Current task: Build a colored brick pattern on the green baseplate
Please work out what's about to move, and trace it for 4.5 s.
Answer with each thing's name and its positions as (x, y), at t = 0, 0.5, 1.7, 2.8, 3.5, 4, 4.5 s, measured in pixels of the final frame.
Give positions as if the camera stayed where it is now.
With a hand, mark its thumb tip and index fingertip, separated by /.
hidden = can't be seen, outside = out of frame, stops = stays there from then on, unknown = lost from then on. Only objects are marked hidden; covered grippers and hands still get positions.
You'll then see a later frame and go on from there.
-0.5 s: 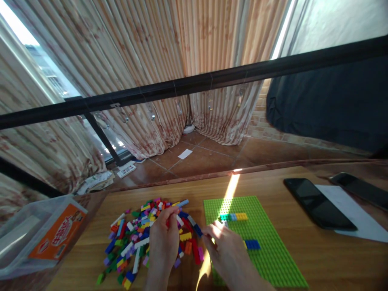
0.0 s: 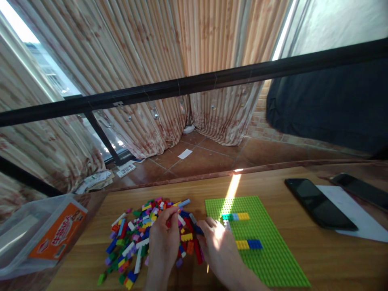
dark blue rectangular brick: (198, 230) (217, 220) (249, 225) (251, 221) (248, 220) (249, 225) (249, 225)
left hand: (178, 214)/(180, 209) (185, 213)/(186, 209) (237, 235)/(246, 237) (245, 214)/(246, 213) (243, 214)/(243, 214) (209, 208)/(210, 205) (201, 210)/(203, 206)
right hand: (204, 235)/(198, 232) (222, 225)/(216, 223) (250, 227)/(254, 229) (250, 222)/(253, 230) (248, 223)/(256, 231) (259, 203)/(266, 222) (248, 212)/(252, 224)

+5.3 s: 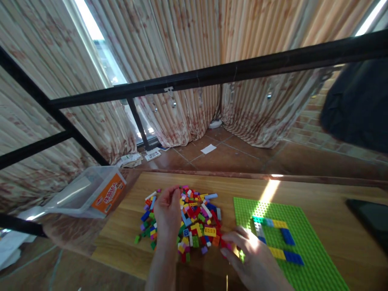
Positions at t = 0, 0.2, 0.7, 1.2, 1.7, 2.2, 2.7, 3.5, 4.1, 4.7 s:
left hand: (179, 190)/(180, 187) (179, 190)/(180, 187) (184, 191)/(184, 188) (180, 191)/(180, 188) (174, 191)/(175, 189) (170, 193)/(172, 190) (179, 220)/(189, 213) (178, 241)/(186, 239) (160, 214)/(165, 214) (170, 223)/(174, 222)
right hand: (227, 244)/(222, 243) (221, 244)/(217, 238) (221, 245)/(217, 242) (222, 244)/(215, 244) (207, 243)/(199, 235) (207, 238)/(197, 231) (209, 235)/(200, 232) (208, 238)/(197, 234) (208, 235)/(201, 230) (209, 234)/(204, 230)

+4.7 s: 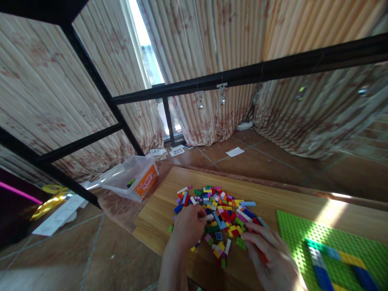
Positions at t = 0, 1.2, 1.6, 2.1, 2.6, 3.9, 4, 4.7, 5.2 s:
small lavender brick: hidden hidden hidden (344, 272) outside (382, 287) (385, 289) (378, 287) (383, 290)
left hand: (204, 220)/(207, 220) (196, 225)/(202, 216) (208, 211)/(207, 213) (336, 270)/(349, 269) outside outside (376, 289)/outside (370, 283)/outside (369, 282)/outside
right hand: (248, 242)/(242, 236) (258, 239)/(249, 235) (265, 238)/(254, 234) outside outside outside/(372, 286) outside/(371, 286) outside/(369, 285) (386, 288)/(371, 287)

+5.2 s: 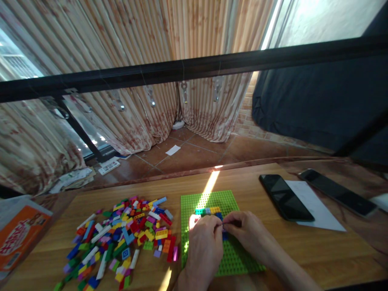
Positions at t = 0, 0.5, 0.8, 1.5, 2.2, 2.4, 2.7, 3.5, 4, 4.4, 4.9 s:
left hand: (218, 227)/(225, 231) (218, 226)/(224, 232) (217, 225)/(224, 231) (216, 227)/(222, 232) (216, 226)/(222, 232) (215, 225)/(221, 232) (215, 227)/(222, 234) (188, 214)/(191, 206) (195, 220)/(200, 205) (197, 219)/(200, 206) (191, 217)/(193, 203)
right hand: (225, 224)/(221, 228) (224, 224)/(219, 227) (224, 223)/(220, 228) (226, 224)/(227, 231) (225, 224)/(228, 231) (224, 225)/(227, 231) (224, 225)/(227, 232) (234, 205)/(229, 207) (227, 221)/(215, 207) (226, 221)/(215, 208) (228, 211)/(221, 202)

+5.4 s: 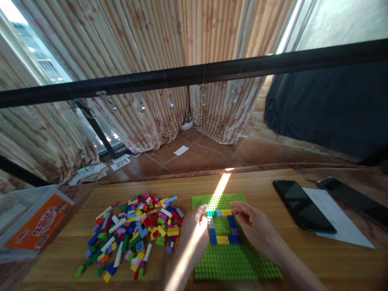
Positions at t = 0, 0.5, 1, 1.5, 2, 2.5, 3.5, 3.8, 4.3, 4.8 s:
left hand: (203, 219)/(207, 206) (203, 219)/(206, 207) (202, 219)/(211, 209) (212, 228)/(219, 219) (208, 228)/(216, 216) (209, 228)/(216, 214) (203, 222)/(209, 210) (203, 224)/(213, 218) (203, 222)/(211, 212) (206, 233)/(218, 210)

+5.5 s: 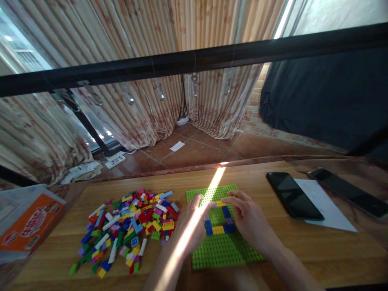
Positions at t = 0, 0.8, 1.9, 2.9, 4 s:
left hand: (200, 218)/(216, 203) (200, 207)/(208, 205) (204, 205)/(206, 208) (203, 205)/(206, 208) (186, 205)/(188, 193)
right hand: (235, 204)/(221, 202) (239, 203)/(225, 201) (235, 211)/(230, 212) (232, 217)/(232, 217) (210, 205)/(209, 211)

